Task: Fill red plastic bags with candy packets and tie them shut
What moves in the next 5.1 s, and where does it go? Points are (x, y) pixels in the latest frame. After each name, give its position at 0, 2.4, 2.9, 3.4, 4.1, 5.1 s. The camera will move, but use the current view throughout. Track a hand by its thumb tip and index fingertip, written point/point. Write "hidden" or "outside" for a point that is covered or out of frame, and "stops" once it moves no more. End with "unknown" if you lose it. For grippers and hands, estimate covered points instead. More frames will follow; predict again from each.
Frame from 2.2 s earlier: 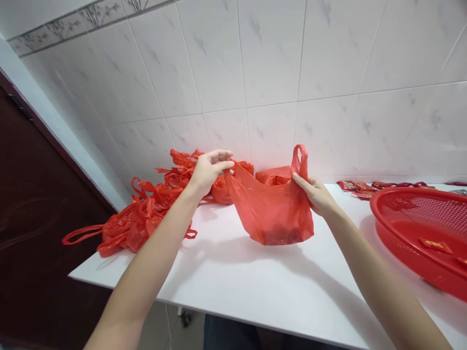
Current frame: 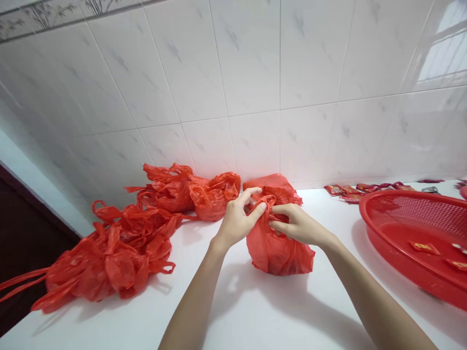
red plastic bag filled with candy: (279, 245) (266, 244) (263, 249) (263, 252) (266, 253) (271, 257)
left hand: (265, 204)/(265, 192) (275, 215)/(264, 228) (275, 217)/(273, 223) (277, 214)/(267, 231) (253, 223)/(251, 223) (280, 240)/(283, 239)

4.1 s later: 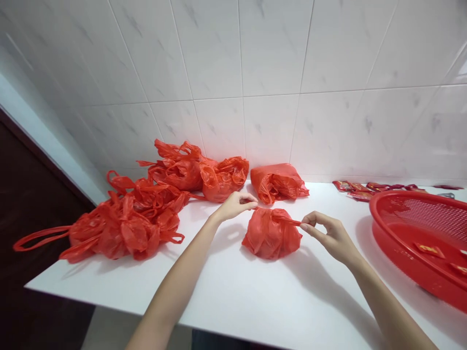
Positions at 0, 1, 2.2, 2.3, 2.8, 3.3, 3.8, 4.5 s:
red plastic bag filled with candy: (271, 234) (277, 239) (276, 260) (278, 254) (290, 253) (284, 254) (279, 247) (270, 252)
left hand: (260, 206)/(257, 207) (287, 223)/(290, 224) (273, 214)/(268, 199) (270, 213)/(262, 193) (291, 234)/(291, 218) (285, 227)/(289, 220) (264, 203)/(276, 209) (257, 200)/(253, 215)
right hand: (301, 223)/(305, 231) (291, 228)/(288, 231) (276, 229)/(268, 232) (283, 223)/(272, 224) (290, 220)/(279, 221) (287, 223)/(275, 228) (291, 224)/(284, 218) (288, 236)/(279, 244)

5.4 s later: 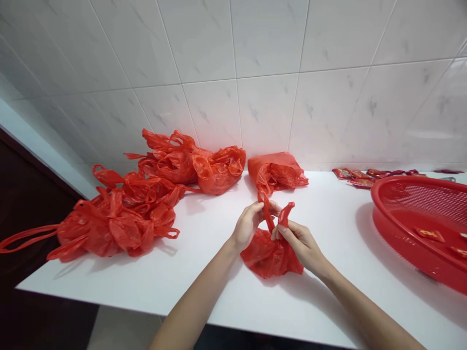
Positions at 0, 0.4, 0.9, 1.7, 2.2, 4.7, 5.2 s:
red plastic bag filled with candy: (271, 255) (279, 256) (277, 252) (280, 262) (294, 236) hidden (120, 192)
left hand: (265, 201)/(275, 211) (287, 219)/(286, 217) (280, 205)/(275, 214) (270, 201)/(270, 206) (297, 235)/(294, 209) unknown
right hand: (280, 225)/(278, 242) (279, 222)/(282, 237) (272, 235)/(271, 224) (275, 238)/(277, 242) (298, 208)/(294, 216) (275, 259)/(268, 256) (272, 260)/(267, 258)

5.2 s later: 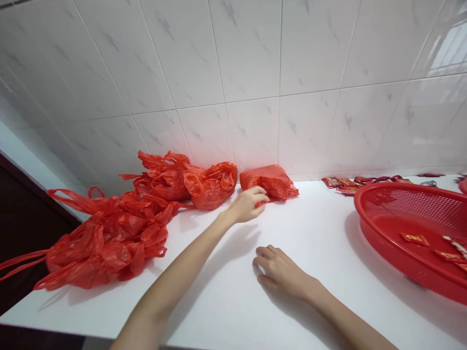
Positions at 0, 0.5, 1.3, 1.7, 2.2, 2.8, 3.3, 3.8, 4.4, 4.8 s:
empty red plastic bag: hidden (267, 190) (249, 202) (255, 233) (265, 224) (262, 231) (264, 240) (263, 235) (261, 241) (264, 244)
left hand: (262, 204)/(268, 203) (272, 200)/(278, 194) (246, 185)/(245, 189) (263, 217)/(262, 223) (234, 215)/(235, 215) (237, 226)/(239, 219) (259, 242)/(261, 222) (253, 250)/(248, 242) (247, 235)/(246, 246) (239, 240)/(245, 242)
right hand: (264, 275)/(259, 273) (262, 265)/(257, 264) (271, 228)/(268, 216) (259, 238)/(260, 217) (299, 220)/(296, 217) (281, 232)/(277, 217) (279, 251)/(265, 229) (291, 221)/(290, 207) (274, 241)/(276, 250) (285, 237)/(282, 240)

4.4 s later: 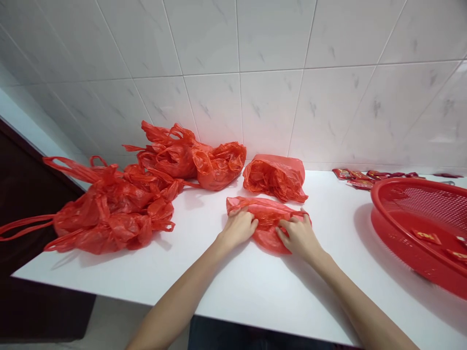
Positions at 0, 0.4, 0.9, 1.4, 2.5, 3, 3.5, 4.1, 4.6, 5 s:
empty red plastic bag: (268, 225) (270, 228) (268, 231) (270, 228) (265, 226) (267, 227) (265, 231) (267, 235) stops
left hand: (254, 218)/(252, 228) (246, 222)/(252, 224) (255, 230)/(258, 233) (252, 223)/(257, 227) (261, 237)/(260, 231) (247, 240)/(241, 242) (253, 236)/(265, 248) (248, 246)/(254, 224) (256, 250)/(264, 230) (251, 229)/(257, 233)
right hand: (281, 226)/(282, 235) (293, 222)/(289, 226) (277, 230)/(278, 233) (291, 224)/(282, 227) (275, 225)/(272, 228) (298, 228)/(288, 226) (273, 238)/(273, 232) (287, 252)/(283, 226) (280, 238)/(276, 231) (280, 240)/(279, 233)

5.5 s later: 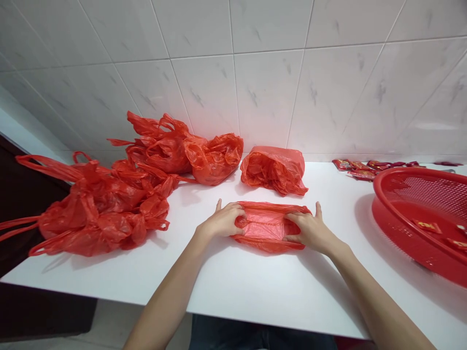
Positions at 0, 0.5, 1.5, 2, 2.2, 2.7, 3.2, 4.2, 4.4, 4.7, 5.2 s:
left hand: (241, 231)/(245, 225) (253, 228)/(247, 230) (255, 220)/(256, 227) (252, 224)/(252, 219) (252, 226)/(252, 216) (259, 220)/(266, 223) (260, 230)/(260, 213) (254, 237)/(256, 214) (253, 238)/(255, 215) (251, 238)/(253, 214) (257, 224)/(261, 223)
right hand: (287, 234)/(286, 228) (284, 227)/(283, 224) (283, 218)/(282, 222) (289, 220)/(283, 221) (291, 220)/(284, 219) (281, 221)/(273, 223) (288, 229)/(277, 227) (291, 224)/(295, 236) (289, 225)/(286, 230) (288, 226)/(294, 238) (291, 220)/(287, 228)

